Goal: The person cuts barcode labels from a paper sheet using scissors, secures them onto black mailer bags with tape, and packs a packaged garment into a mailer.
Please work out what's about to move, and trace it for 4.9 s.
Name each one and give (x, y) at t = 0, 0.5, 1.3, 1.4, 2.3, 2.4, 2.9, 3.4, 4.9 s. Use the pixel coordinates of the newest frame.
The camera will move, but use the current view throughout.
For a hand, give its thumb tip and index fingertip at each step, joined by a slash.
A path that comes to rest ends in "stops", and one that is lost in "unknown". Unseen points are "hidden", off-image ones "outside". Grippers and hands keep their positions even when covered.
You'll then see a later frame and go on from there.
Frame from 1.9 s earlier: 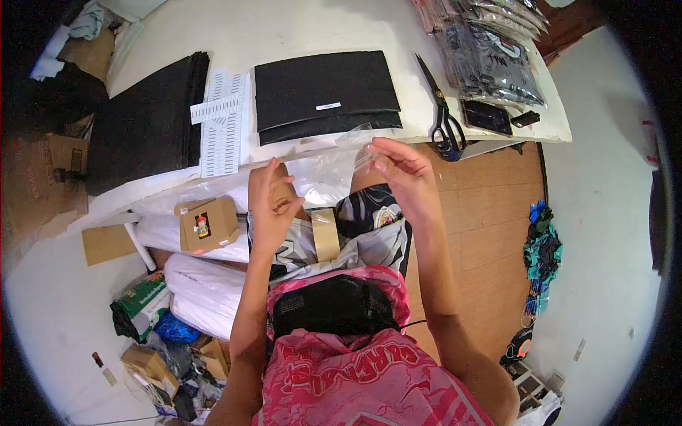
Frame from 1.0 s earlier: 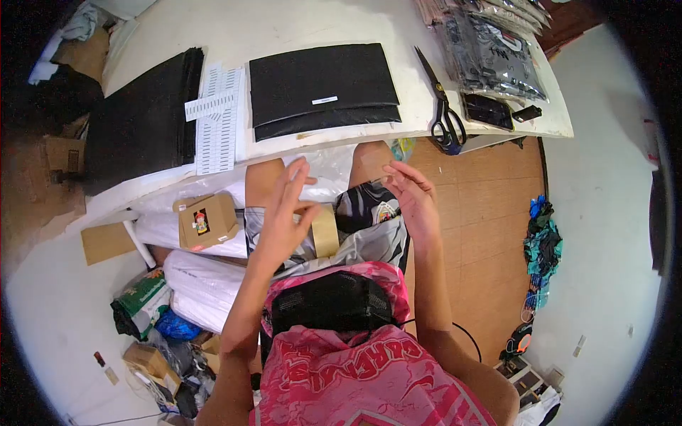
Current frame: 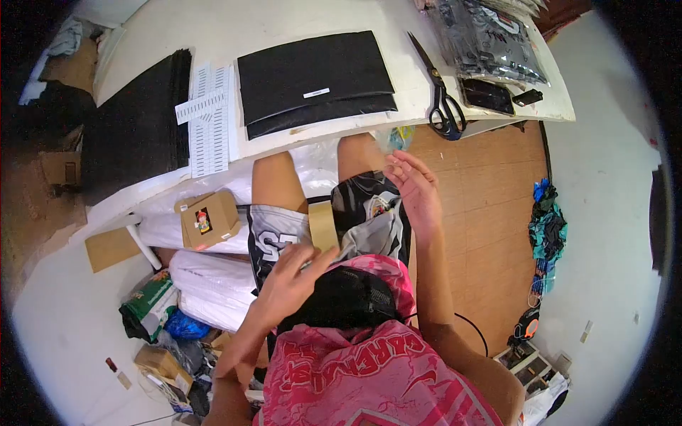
piece of clear tape: (378, 161) (373, 161) (372, 168) (373, 166) (377, 175) (378, 174) (370, 171) (351, 165) (330, 172)
left hand: (311, 274)/(333, 250) (309, 287)/(313, 276) (298, 152)/(290, 136) (297, 150)/(289, 135) (293, 143)/(285, 128) (292, 140)/(284, 125) (294, 140)/(284, 128) (326, 179)/(318, 166) (326, 186)/(314, 182)
right hand: (408, 168)/(396, 153) (402, 163)/(390, 150) (403, 173)/(392, 159) (403, 171)/(392, 157) (406, 177)/(397, 163) (406, 177)/(397, 163) (401, 178)/(392, 163) (383, 175)/(372, 157) (345, 161)/(341, 149)

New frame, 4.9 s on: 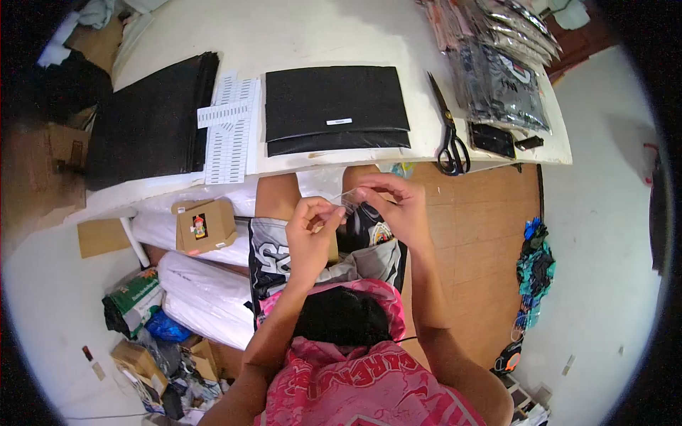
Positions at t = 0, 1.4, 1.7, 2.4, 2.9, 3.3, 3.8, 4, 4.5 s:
piece of clear tape: (347, 199) (340, 128) (340, 125) (336, 121) (337, 122) stops
left hand: (341, 211)/(330, 207) (318, 146)/(342, 145) (319, 142)/(342, 142) (318, 139)/(340, 138) (320, 141)/(340, 140) stops
right hand: (364, 191)/(361, 180) (347, 119)/(345, 114) (346, 115)/(345, 110) (342, 114)/(340, 108) (342, 116)/(341, 109) (343, 116)/(341, 109) (343, 117)/(341, 111) stops

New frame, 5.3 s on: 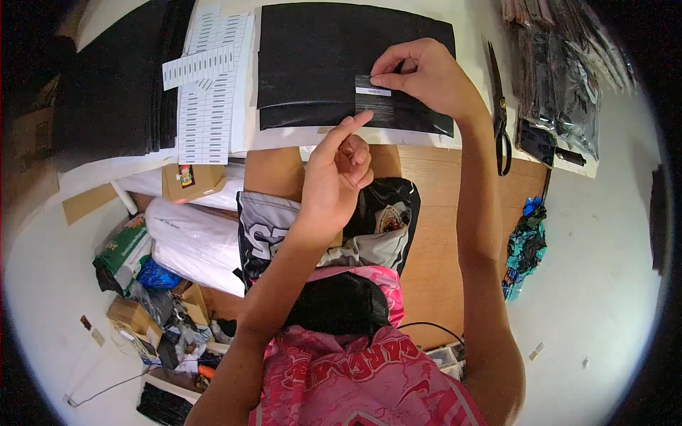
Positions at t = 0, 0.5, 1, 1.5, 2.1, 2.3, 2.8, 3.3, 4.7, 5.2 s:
folded black mailer bag with barcode label: (354, 66) (354, 66) (358, 67) (362, 68) (363, 70) (365, 67) (369, 65) (367, 62) outside outside
piece of clear tape: (373, 99) (372, 102) (361, 102) (358, 100) (362, 99) outside stops
left hand: (344, 122)/(371, 118) (340, 124)/(368, 119) (344, 125)/(369, 120) (337, 124)/(366, 121) (342, 170)/(343, 144) (363, 120)/(361, 88) (365, 112)/(348, 61) (313, 129)/(316, 100) (337, 54)/(319, 22) (339, 56)/(321, 26)
right hand: (379, 81)/(378, 73) (380, 88)/(382, 66) (394, 134)/(367, 97) (370, 144)/(367, 96) (366, 155)/(365, 110) (373, 171)/(362, 134) (378, 125)/(411, 83) (409, 158)/(433, 133) (352, 15)/outside unknown

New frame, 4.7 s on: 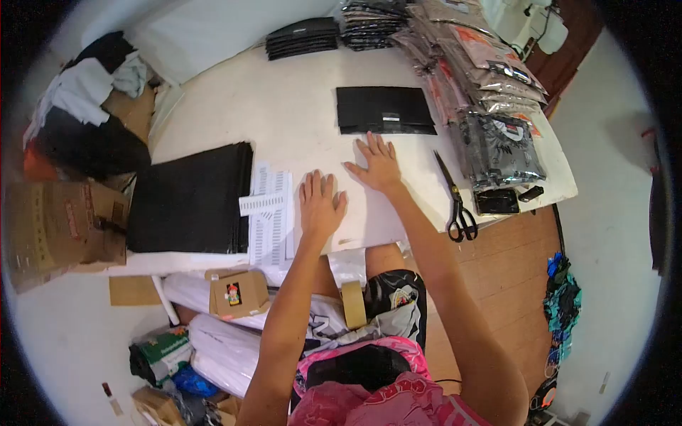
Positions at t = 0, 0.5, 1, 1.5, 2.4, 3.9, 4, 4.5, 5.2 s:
folded black mailer bag with barcode label: (384, 110) (385, 102) (386, 95) stops
flat empty black mailer bag: (186, 200) (186, 200) (186, 200) (186, 200) (186, 200) (186, 203) (186, 203) (187, 203) (236, 192)
left hand: (342, 194)/(329, 175) (343, 195)/(330, 178) (342, 194)/(332, 176) (341, 197)/(331, 180) (230, 206)/(223, 206) (225, 227)/(221, 227) (224, 229)/(220, 228) (208, 239)/(206, 237) (313, 140)/(310, 141)

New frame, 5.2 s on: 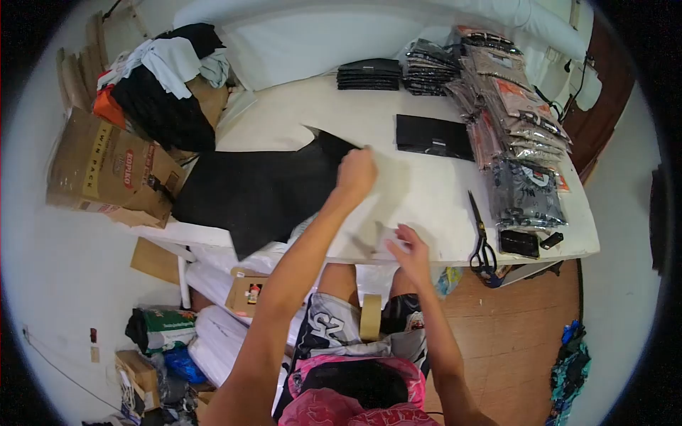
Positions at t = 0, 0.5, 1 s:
flat empty black mailer bag: (290, 192) (402, 181) (402, 181)
left hand: (368, 158)/(365, 159) (414, 187)/(414, 160) (362, 224)/(366, 218)
right hand: (388, 241)/(398, 229) (434, 184)/(438, 182) (411, 247)/(412, 238)

